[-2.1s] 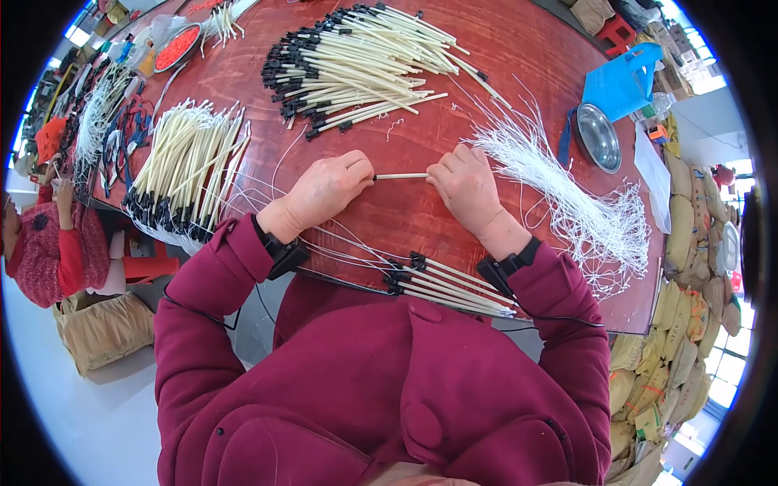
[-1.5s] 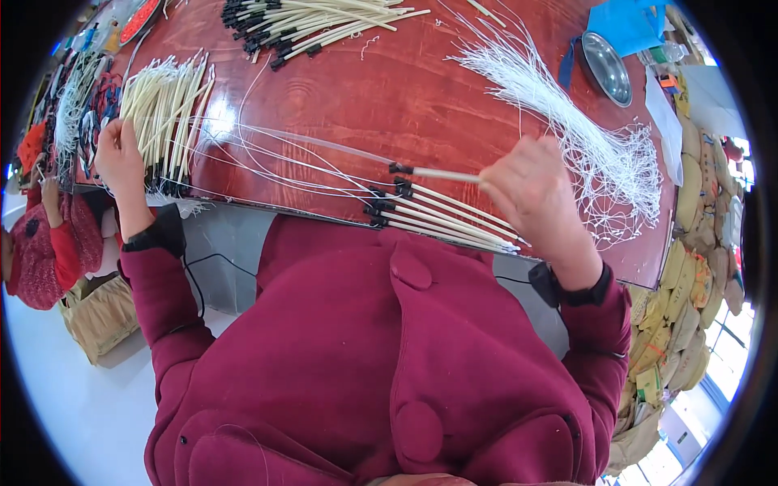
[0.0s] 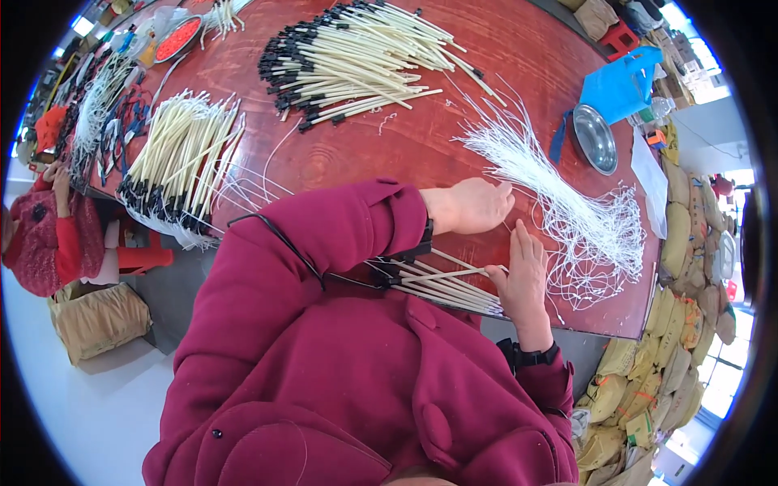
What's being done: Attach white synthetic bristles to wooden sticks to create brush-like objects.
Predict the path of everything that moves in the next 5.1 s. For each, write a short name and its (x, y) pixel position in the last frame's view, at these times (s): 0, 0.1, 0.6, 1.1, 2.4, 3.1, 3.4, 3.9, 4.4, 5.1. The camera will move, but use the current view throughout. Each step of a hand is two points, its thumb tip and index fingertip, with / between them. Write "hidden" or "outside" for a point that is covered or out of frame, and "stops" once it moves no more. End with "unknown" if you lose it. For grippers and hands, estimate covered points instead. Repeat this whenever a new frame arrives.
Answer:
cream stick with black tip: (387, 103) (387, 103) (387, 103) (387, 103) (380, 99) (283, 170) (281, 177) (288, 177) (402, 188) (406, 191)
white synthetic string: (508, 226) (507, 227) (455, 201) (443, 201) (428, 203) (425, 200) (426, 204) (427, 203) (471, 209) (360, 180)
left hand: (495, 212)/(494, 204) (491, 216)/(488, 209) (402, 186)/(400, 180) (384, 177)/(383, 169) (396, 107)/(398, 102) (328, 174)/(337, 161) (321, 184)/(330, 173) (326, 187)/(338, 174) (438, 212)/(443, 207) (348, 185)/(354, 176)
right hand: (485, 266)/(516, 230) (484, 264)/(515, 227) (469, 256)/(498, 202) (471, 263)/(491, 210) (477, 259)/(486, 219) (479, 255)/(487, 216) (478, 256)/(486, 217) (475, 259)/(485, 217) (449, 270)/(477, 205) (453, 213)/(453, 196)

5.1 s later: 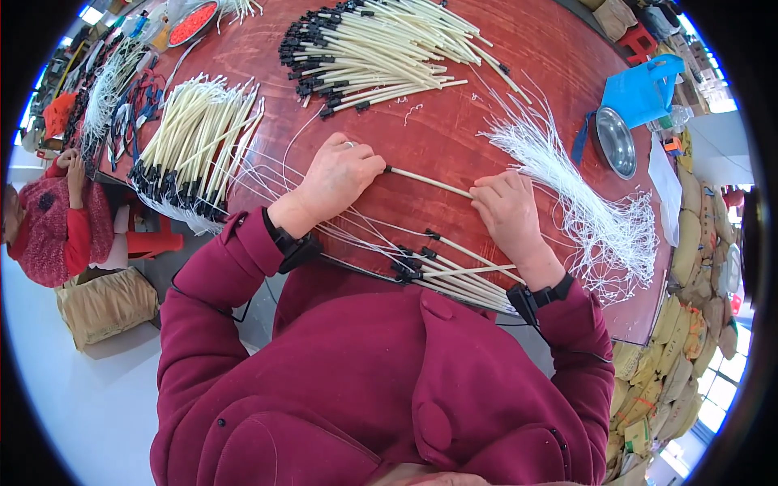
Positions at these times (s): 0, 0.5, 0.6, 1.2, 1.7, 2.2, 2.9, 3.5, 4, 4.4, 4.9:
cream stick with black tip: (432, 182) (458, 208) (461, 229) hidden hidden hidden hidden hidden hidden hidden hidden
cream stick with black tip: hidden hidden hidden hidden hidden hidden hidden hidden hidden (368, 85) (287, 170)
white synthetic string: (384, 169) (337, 156) (335, 176) hidden hidden hidden hidden hidden hidden hidden hidden
white synthetic string: hidden hidden hidden hidden (530, 201) (471, 187) (456, 187) (450, 186) stops
left hand: (371, 174)/(378, 165) (209, 113)/(205, 109) (177, 126)/(172, 123) (496, 184)/(495, 175) (494, 188)/(494, 184) (392, 177)/(396, 174) (377, 164)/(377, 156) (411, 90)/(413, 81) (403, 78)/(409, 74) (397, 92)/(412, 85) (336, 172)/(342, 162)
right hand: (476, 207)/(477, 190) (507, 226)/(512, 227) (510, 248)/(514, 248) (498, 270)/(511, 254) (520, 248)/(532, 227) (500, 228)/(516, 188) (498, 248)/(516, 199) (500, 249)/(515, 201) (497, 244)/(516, 200) stops

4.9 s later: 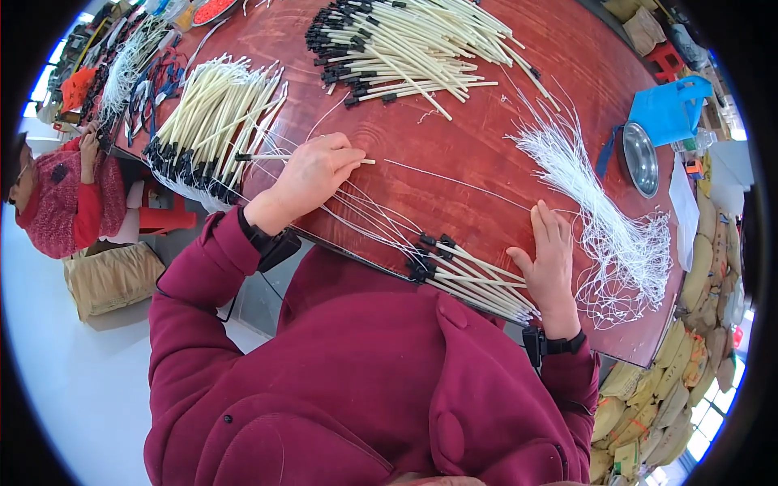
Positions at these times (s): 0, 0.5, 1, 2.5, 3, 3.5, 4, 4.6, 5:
cream stick with black tip: (305, 158) (313, 154) (321, 151) (448, 179) (446, 181) (447, 183) (444, 185) (440, 169) (448, 178)
white synthetic string: (468, 185) (467, 184) hidden (514, 233) (508, 220) (513, 221) (532, 200) (511, 218) (511, 229)
left hand: (356, 164)/(363, 154) (364, 162)/(369, 151) (369, 161)/(374, 155) (479, 202)/(484, 197) (484, 206)/(488, 201) (483, 204)/(487, 200) (503, 211)/(507, 205) (494, 202)/(497, 195) (496, 207)/(498, 201)

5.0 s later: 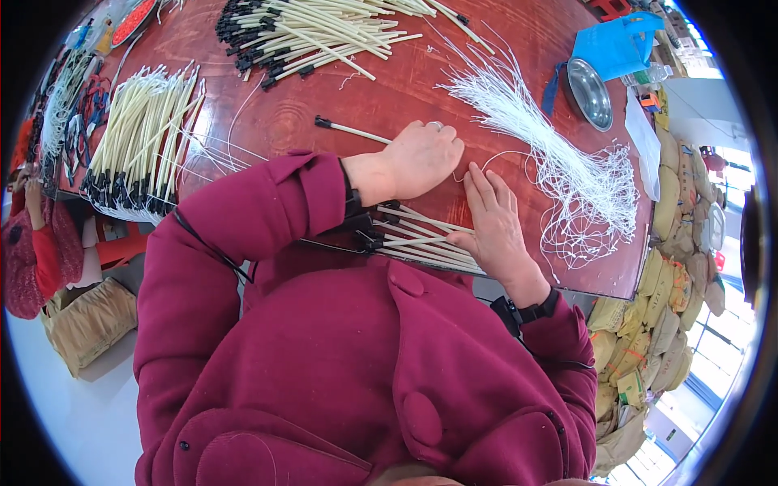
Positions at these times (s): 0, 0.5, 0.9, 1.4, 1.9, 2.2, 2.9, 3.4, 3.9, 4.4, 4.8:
cream stick with black tip: (384, 141) (391, 144) (386, 149) (388, 148) (397, 158) (384, 157) (407, 196) (403, 201) (428, 219) (438, 214) hidden
white synthetic string: (461, 181) (475, 177) (473, 180) (468, 175) (505, 147) (513, 159) (287, 176) (324, 187) (283, 179) hidden hidden
left hand: (440, 162)/(442, 155) (448, 167)/(453, 158) (441, 166)/(450, 159) (449, 173)/(454, 165) (460, 179)/(468, 164) (446, 180)/(461, 149) (232, 109)/(234, 113) (312, 193)/(315, 181) (147, 168)/(146, 175) (286, 131)/(285, 100) (461, 158)/(488, 123)
right hand: (441, 238)/(469, 174) (465, 194)/(486, 155) (470, 188)/(478, 171) (474, 184)/(475, 177) (475, 181)/(475, 165) (464, 185)/(463, 172) (483, 210)/(482, 200) (487, 220)/(487, 212) (500, 247)/(503, 243) (527, 239)/(535, 241) (577, 200)/(582, 191)

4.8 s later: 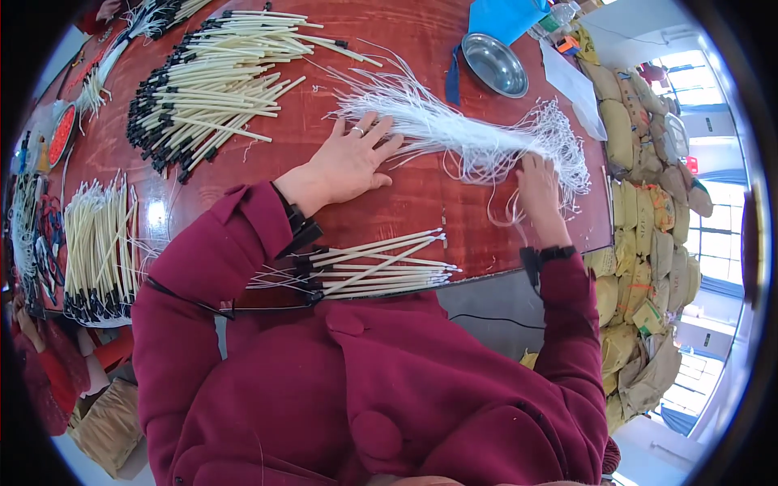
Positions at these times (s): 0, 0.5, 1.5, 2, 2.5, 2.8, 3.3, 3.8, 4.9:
cream stick with black tip: hidden hidden hidden hidden hidden hidden hidden (235, 128) (197, 241)
white synthetic string: hidden hidden hidden (422, 127) (371, 187) (357, 189) (343, 187) stops
bundle of white synthetic strings: (468, 134) (470, 107) (461, 107) stops
left hand: (382, 178)/(396, 135) (398, 149)/(392, 133) (401, 136)/(394, 126) (398, 139)/(395, 132) (296, 216)/(298, 209) (277, 210)/(281, 202) (250, 183)/(246, 173) (251, 133)/(255, 127) (231, 219)/(229, 216)
right hand: (517, 173)/(520, 161) (511, 177)/(516, 154) (450, 194)/(452, 167) (445, 196)/(444, 170) (427, 196)/(426, 159) (422, 212)/(420, 173) (427, 212)/(422, 179) (427, 212)/(422, 181) (419, 211)/(422, 180)

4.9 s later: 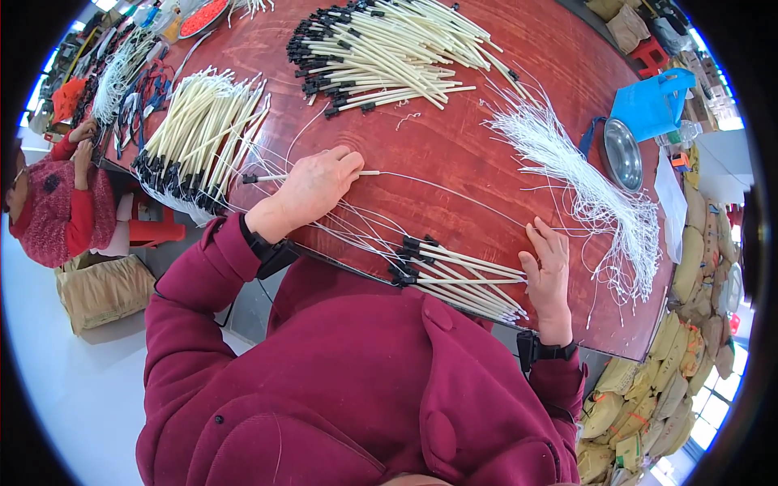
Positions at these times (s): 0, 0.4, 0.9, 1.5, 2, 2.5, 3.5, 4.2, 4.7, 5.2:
cream stick with black tip: (311, 175) (325, 169) (444, 180) (447, 186) (448, 182) (452, 190) (451, 195) (438, 201) (488, 193) (461, 255)
white synthetic string: (464, 197) (468, 197) (518, 214) (409, 164) (406, 159) (412, 165) hidden hidden (349, 136) (330, 202)
left hand: (354, 172)/(353, 169) (370, 170)/(373, 166) (469, 215)/(472, 203) (409, 151)/(403, 149) (405, 141)/(400, 141) (414, 148)/(413, 153) (412, 184)/(410, 172) (407, 197)/(398, 180) (238, 130)/(239, 142) (237, 193)/(239, 174)
right hand: (518, 250)/(530, 225) (518, 251)/(529, 225) (508, 249)/(532, 208) (489, 216)/(494, 201) (494, 205)/(499, 204) (494, 213)/(498, 212) (494, 212)/(498, 212) (477, 217)/(482, 215) (534, 236)/(540, 232) (506, 289)/(513, 271)

